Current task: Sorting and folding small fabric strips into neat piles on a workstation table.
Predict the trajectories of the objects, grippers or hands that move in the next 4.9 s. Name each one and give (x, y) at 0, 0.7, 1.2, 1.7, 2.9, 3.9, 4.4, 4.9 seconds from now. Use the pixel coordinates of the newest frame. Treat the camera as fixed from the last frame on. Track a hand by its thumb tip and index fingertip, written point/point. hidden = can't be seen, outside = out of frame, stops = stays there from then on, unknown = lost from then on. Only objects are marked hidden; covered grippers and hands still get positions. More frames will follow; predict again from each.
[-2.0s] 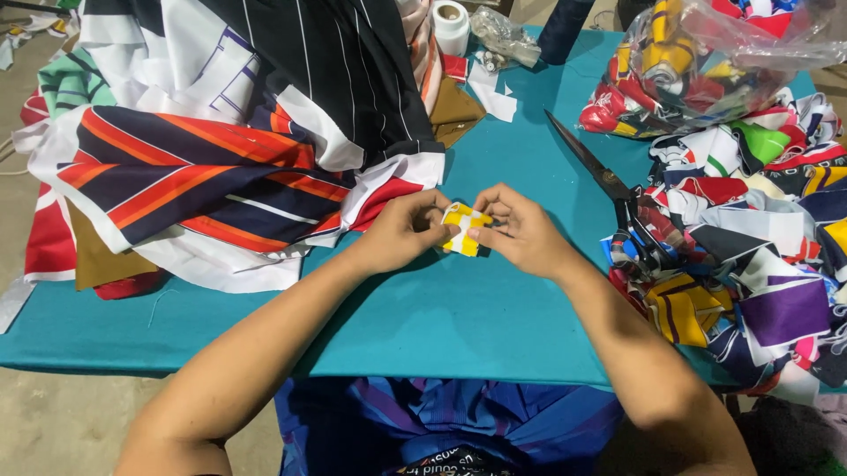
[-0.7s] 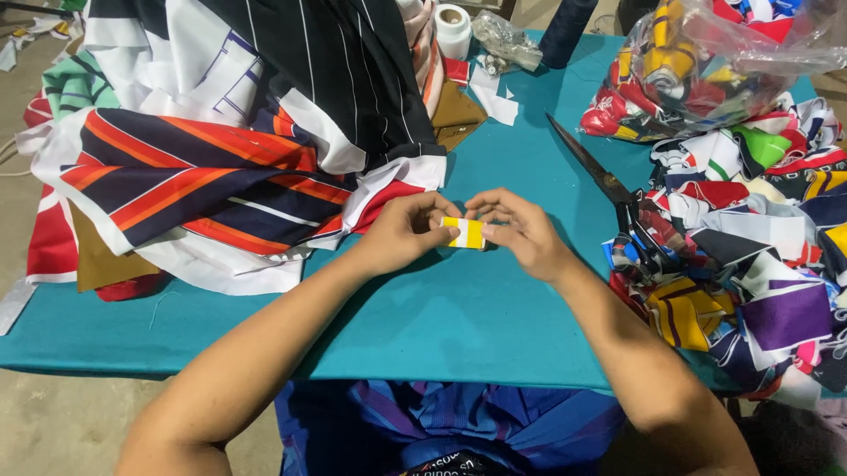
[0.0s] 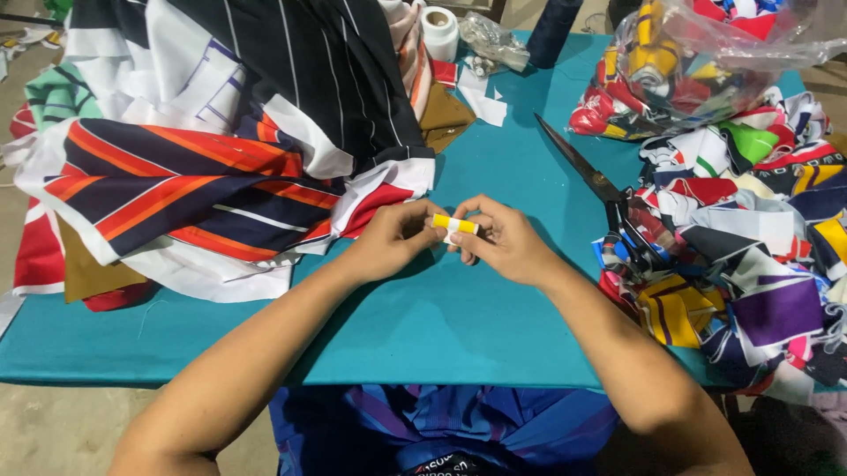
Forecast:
yellow and white fabric strip: (454, 226) (488, 201) (500, 203) (475, 205) (489, 195) (486, 195) (526, 204) (753, 8)
left hand: (445, 231)/(452, 230) (486, 201)/(486, 210) (495, 206)/(493, 203) (474, 201)/(475, 182) (479, 200)/(487, 186) (478, 192)/(481, 200) (502, 258)/(510, 234) (502, 263)/(512, 229)
right hand: (454, 238)/(452, 222) (500, 200)/(500, 190) (499, 205)/(509, 194) (500, 198)/(497, 196) (503, 194)/(500, 183) (501, 199)/(501, 187) (546, 207)/(550, 192) (787, 14)/(779, 17)

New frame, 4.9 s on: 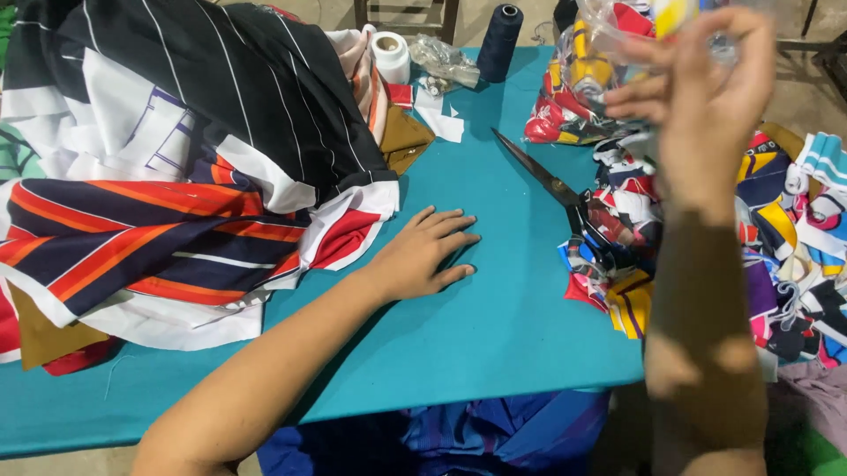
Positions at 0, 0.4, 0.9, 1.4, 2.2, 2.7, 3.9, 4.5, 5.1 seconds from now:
yellow and white fabric strip: (672, 16) (646, 25) stops
red fabric strip with white edges: (635, 185) (635, 185) (635, 185) (635, 185) (635, 200) (642, 246) (450, 287) (423, 279) (437, 284)
left hand: (472, 273)/(479, 239) (471, 274)/(479, 239) (477, 266)/(479, 239) (619, 229)/(627, 218) (627, 217)/(627, 213) (648, 246)/(659, 243) (440, 260)/(444, 262) (454, 283)/(426, 286) (450, 261)/(430, 279)
right hand: (691, 25)/(687, 27) (558, 261)/(569, 246) (634, 232)/(669, 200) (644, 226)/(664, 208) (646, 228)/(659, 214) (641, 233)/(666, 210) (494, 337)/(486, 290) (382, 319)/(392, 213) (458, 316)/(427, 298)

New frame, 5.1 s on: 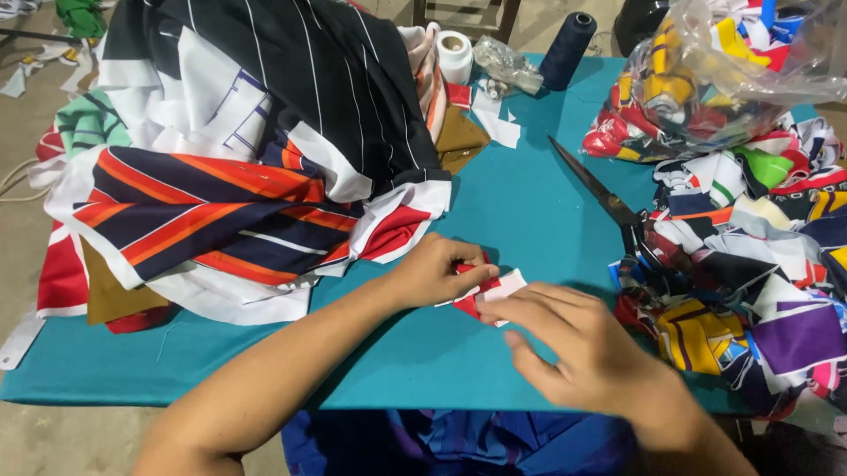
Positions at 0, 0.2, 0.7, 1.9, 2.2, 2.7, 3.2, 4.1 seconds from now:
red fabric strip with white edges: (484, 292) (491, 299) (491, 288) (470, 247) (475, 249) (472, 256) (484, 226) (485, 245)
left hand: (497, 270)/(474, 286) (494, 272)/(474, 288) (483, 251)/(472, 266) (464, 230)/(473, 199) (468, 239)/(487, 201) (457, 247)/(484, 219) (450, 238)/(459, 226) (448, 226)/(453, 220)
right hand: (510, 329)/(483, 307) (546, 299)/(551, 242) (534, 238)/(517, 231) (466, 250)/(470, 238) (466, 248)/(473, 239) (487, 238)/(484, 233) (520, 204)/(519, 205) (488, 258)/(472, 205)

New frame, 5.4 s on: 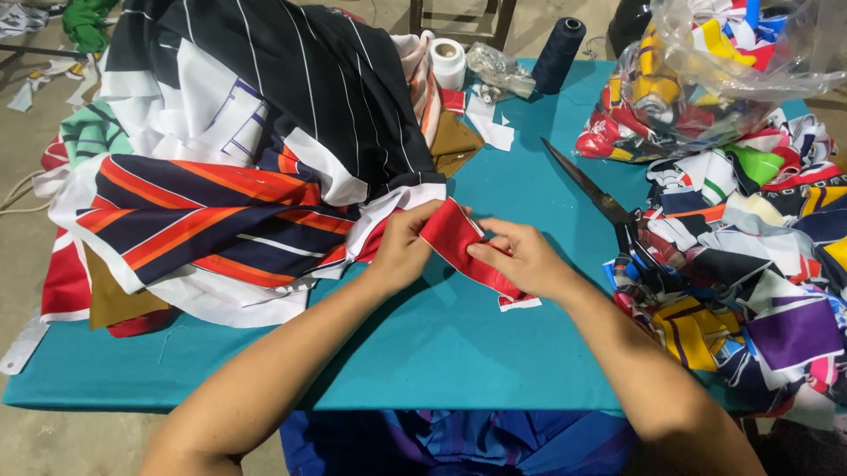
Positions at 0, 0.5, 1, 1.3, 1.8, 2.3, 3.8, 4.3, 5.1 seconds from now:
red fabric strip with white edges: (466, 246) (471, 227) (481, 265) (485, 266) (478, 250) (483, 264) (467, 250) (467, 247) (495, 215)
left hand: (455, 211)/(469, 219) (438, 220)/(454, 185) (472, 247)/(479, 244) (478, 256)/(470, 247) (447, 220)/(442, 227) (475, 274)/(476, 262) (461, 238)/(475, 232) (468, 250)/(470, 218) (455, 242)/(465, 224)
right hand: (468, 255)/(459, 230) (488, 220)/(490, 240) (483, 242)/(487, 260) (484, 247)/(483, 258) (486, 226)/(483, 238) (491, 238)/(498, 249) (487, 235)/(478, 231) (479, 235)/(478, 234) (539, 192)/(532, 194)

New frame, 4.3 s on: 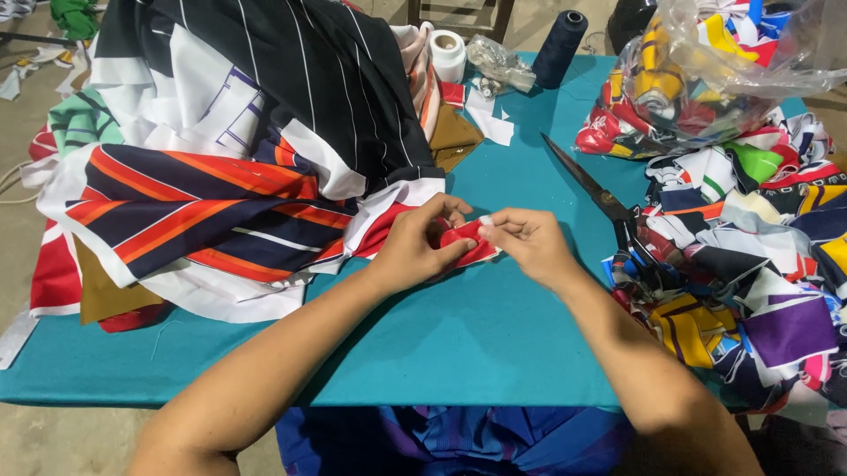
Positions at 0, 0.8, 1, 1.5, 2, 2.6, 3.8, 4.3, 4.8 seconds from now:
red fabric strip with white edges: (467, 242) (496, 210) (486, 209) (481, 207) (484, 198) (485, 206) (491, 204) (497, 229) (508, 229)
left hand: (469, 246)/(471, 213) (456, 236)/(466, 219) (442, 205)/(439, 200) (430, 203)/(421, 204) (422, 205)/(442, 173) (433, 217)/(458, 203) (446, 231)/(450, 191) (442, 232)/(455, 211) (456, 271)/(479, 250)
right hand: (480, 230)/(478, 229) (540, 187)/(533, 189) (534, 190)/(527, 192) (534, 191)/(528, 194) (537, 188)/(532, 191) (537, 196)/(530, 195) (545, 181)/(537, 182) (531, 198)/(533, 190) (539, 201)/(538, 193)

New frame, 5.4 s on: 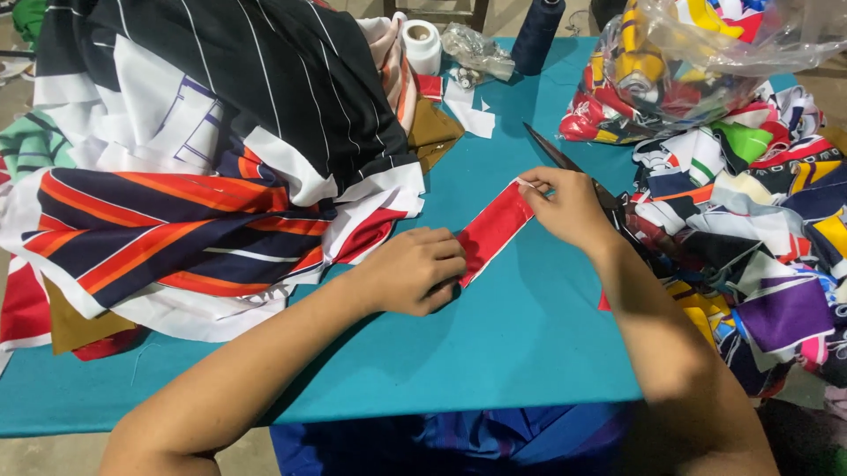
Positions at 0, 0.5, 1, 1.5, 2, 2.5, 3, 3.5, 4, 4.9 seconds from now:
red fabric strip with white edges: (492, 231) (495, 231) (469, 251) (475, 250) (463, 253) (457, 221) (464, 229) (478, 251) stops
left hand: (456, 283)/(457, 277) (465, 273)/(466, 270) (446, 237)/(453, 228) (458, 260)/(454, 260) (455, 258)/(461, 219) (438, 232)/(443, 221) (442, 237)/(449, 231) (462, 263)/(469, 226) (461, 270)/(462, 267) (449, 251)/(448, 244)
right hand: (528, 187)/(519, 180) (527, 185)/(515, 179) (475, 226)/(466, 211) (490, 211)/(488, 202) (466, 233)/(462, 235) (481, 212)/(476, 201) (482, 219)/(468, 213) (487, 224)/(480, 228) (492, 225)/(479, 217) (487, 223)/(479, 213)

